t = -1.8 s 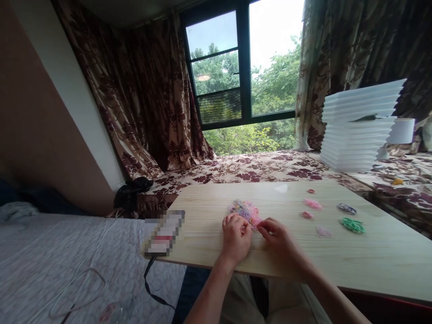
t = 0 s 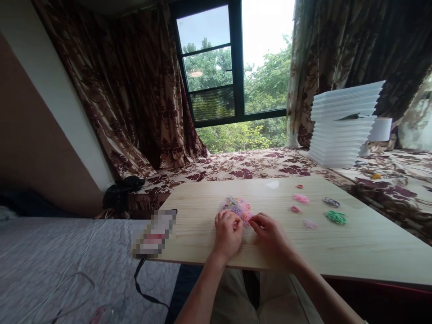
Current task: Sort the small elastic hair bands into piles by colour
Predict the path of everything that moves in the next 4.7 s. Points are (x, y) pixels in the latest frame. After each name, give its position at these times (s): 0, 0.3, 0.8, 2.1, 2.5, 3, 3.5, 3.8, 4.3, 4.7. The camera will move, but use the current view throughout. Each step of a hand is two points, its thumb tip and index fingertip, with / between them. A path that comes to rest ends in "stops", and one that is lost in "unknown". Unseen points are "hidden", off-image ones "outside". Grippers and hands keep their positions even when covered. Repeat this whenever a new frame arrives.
pink elastic hair band: (246, 222) (245, 222) (244, 222) (312, 207) (303, 198) (303, 200) hidden hidden hidden hidden
left hand: (238, 220)/(241, 225) (237, 220)/(241, 224) (235, 219)/(239, 224) (234, 220)/(238, 220) (235, 221)/(238, 221) (235, 220)/(238, 220) (234, 220)/(237, 219) (234, 219)/(236, 218) (234, 219)/(236, 218) (226, 216)/(231, 213)
right hand: (249, 221)/(247, 226) (249, 220)/(247, 225) (249, 220)/(247, 225) (315, 208)/(311, 209) (306, 198)/(303, 200) (306, 199)/(303, 200) (288, 201)/(287, 197) (258, 215)/(256, 213) (255, 221)/(251, 216) (255, 219)/(250, 218)

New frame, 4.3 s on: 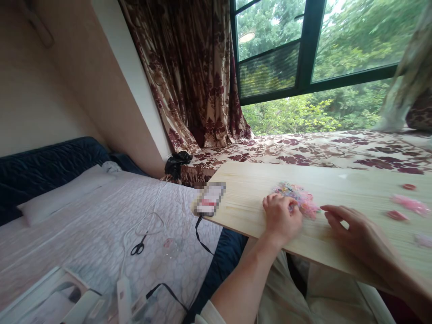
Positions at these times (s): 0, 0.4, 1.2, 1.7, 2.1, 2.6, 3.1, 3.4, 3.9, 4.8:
purple elastic hair band: hidden hidden hidden hidden hidden hidden hidden hidden (318, 210) (327, 215)
left hand: (293, 207)/(297, 206) (285, 201)/(291, 200) (270, 206)/(273, 207) (280, 202)/(284, 204) (282, 205)/(290, 206) (281, 205)/(287, 208) (283, 199)/(288, 203) (288, 201)/(294, 205) (306, 207)/(311, 210) (295, 207)/(300, 209)
right hand: (327, 215)/(319, 209) (326, 214)/(315, 210) (326, 214)/(315, 212) (327, 213)/(315, 212) (326, 214)/(315, 213) (326, 214)/(316, 215) (327, 214)/(316, 214) (326, 214)/(316, 212) (323, 214)/(314, 211) (324, 214)/(319, 220)

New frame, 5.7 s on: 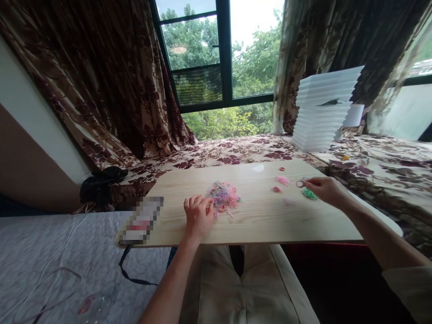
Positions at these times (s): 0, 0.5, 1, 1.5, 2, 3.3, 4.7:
purple elastic hair band: (300, 184) (316, 184) stops
left hand: (211, 204)/(214, 202) (210, 204)/(213, 203) (211, 205)/(214, 205) (213, 206)/(217, 203) (213, 207)/(218, 203) (218, 204)/(220, 205) (227, 203)/(230, 204)
right hand: (303, 183)/(303, 187) (318, 182)/(321, 185) (292, 182)/(292, 185) (232, 202)/(231, 207) (232, 204)/(231, 210) (232, 204)/(232, 210) (232, 202)/(229, 201)

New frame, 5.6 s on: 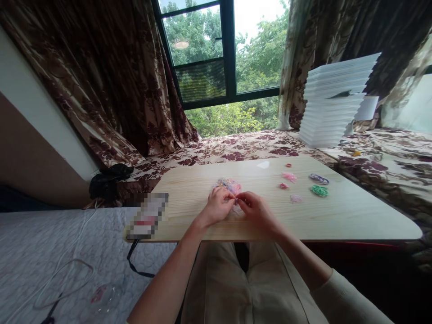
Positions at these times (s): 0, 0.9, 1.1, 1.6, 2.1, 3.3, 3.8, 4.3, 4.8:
purple elastic hair band: (236, 198) (313, 177) (333, 179) (327, 181) stops
left hand: (233, 199)/(235, 203) (208, 200)/(212, 199) (208, 199)/(212, 199) (207, 200)/(211, 199) (208, 200)/(211, 199) (212, 200)/(215, 202) (211, 203)/(214, 205) (211, 205)/(215, 207) (223, 212)/(222, 214)
right hand: (239, 200)/(235, 200) (314, 176)/(312, 178) (334, 178)/(334, 181) (328, 179)/(327, 180) (250, 195)/(245, 196) (240, 203)/(234, 205) (239, 204)/(234, 205) (240, 201)/(236, 201) (241, 200)/(236, 200)

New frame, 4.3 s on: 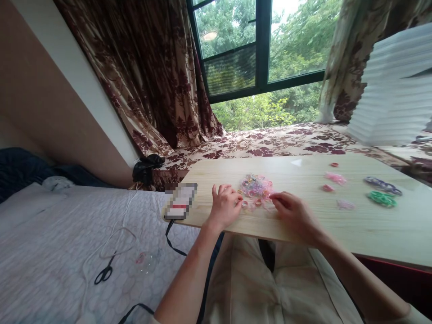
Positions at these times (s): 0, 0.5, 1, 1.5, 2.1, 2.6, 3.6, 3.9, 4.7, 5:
pale pink elastic hair band: hidden hidden (268, 208) (267, 206) (264, 205) (265, 205) (335, 203) (356, 206) (350, 205) (348, 205)
left hand: (240, 200)/(244, 202) (253, 208)/(251, 210) (247, 204)/(249, 209) (253, 202)/(254, 207) (260, 203)/(262, 206) (260, 202)/(263, 205) (239, 199)/(241, 199) stops
right hand: (274, 199)/(267, 199) (275, 198)/(268, 198) (278, 197)/(271, 197) (270, 201)/(265, 204) (269, 202)/(264, 204) (270, 202)/(266, 206) (337, 201)/(332, 205) (361, 202)/(357, 205) (338, 205)/(331, 205) (290, 210)/(282, 212)

